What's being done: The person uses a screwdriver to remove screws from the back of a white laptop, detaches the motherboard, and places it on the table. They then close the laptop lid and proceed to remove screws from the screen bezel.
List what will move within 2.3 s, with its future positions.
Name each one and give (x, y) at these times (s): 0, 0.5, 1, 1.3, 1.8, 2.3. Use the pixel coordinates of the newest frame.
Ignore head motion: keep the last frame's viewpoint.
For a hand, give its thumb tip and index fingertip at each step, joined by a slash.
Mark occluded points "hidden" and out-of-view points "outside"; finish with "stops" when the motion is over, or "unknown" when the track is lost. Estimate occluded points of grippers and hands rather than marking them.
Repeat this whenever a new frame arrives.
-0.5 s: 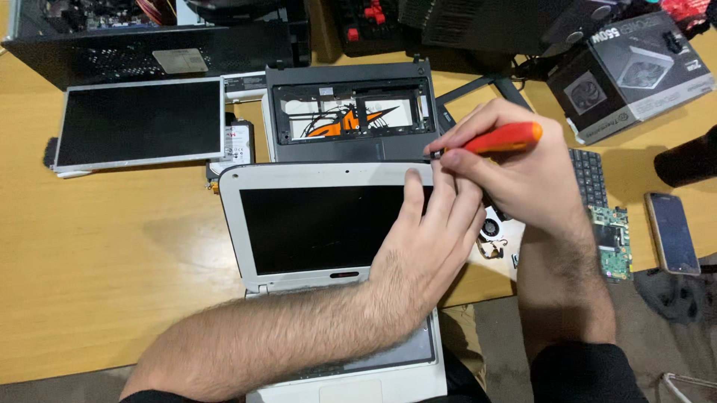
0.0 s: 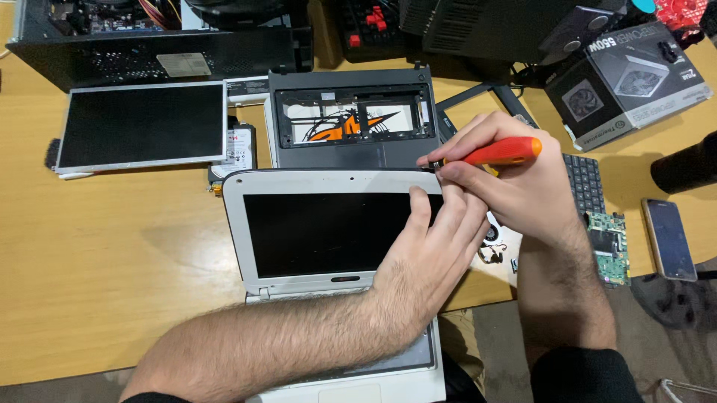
red and orange screwdriver: (495, 153) (489, 154) (473, 161) (498, 154) (475, 121) (473, 159)
left hand: (461, 231)/(465, 206) (462, 233)/(466, 207) (456, 241)/(468, 211) (472, 236)/(482, 205) (468, 230)/(470, 190) (464, 232)/(468, 213)
right hand: (435, 165)/(449, 162) (433, 172)/(446, 166) (421, 184)/(431, 174) (441, 177)/(457, 171) (430, 144)/(445, 142) (419, 183)/(431, 172)

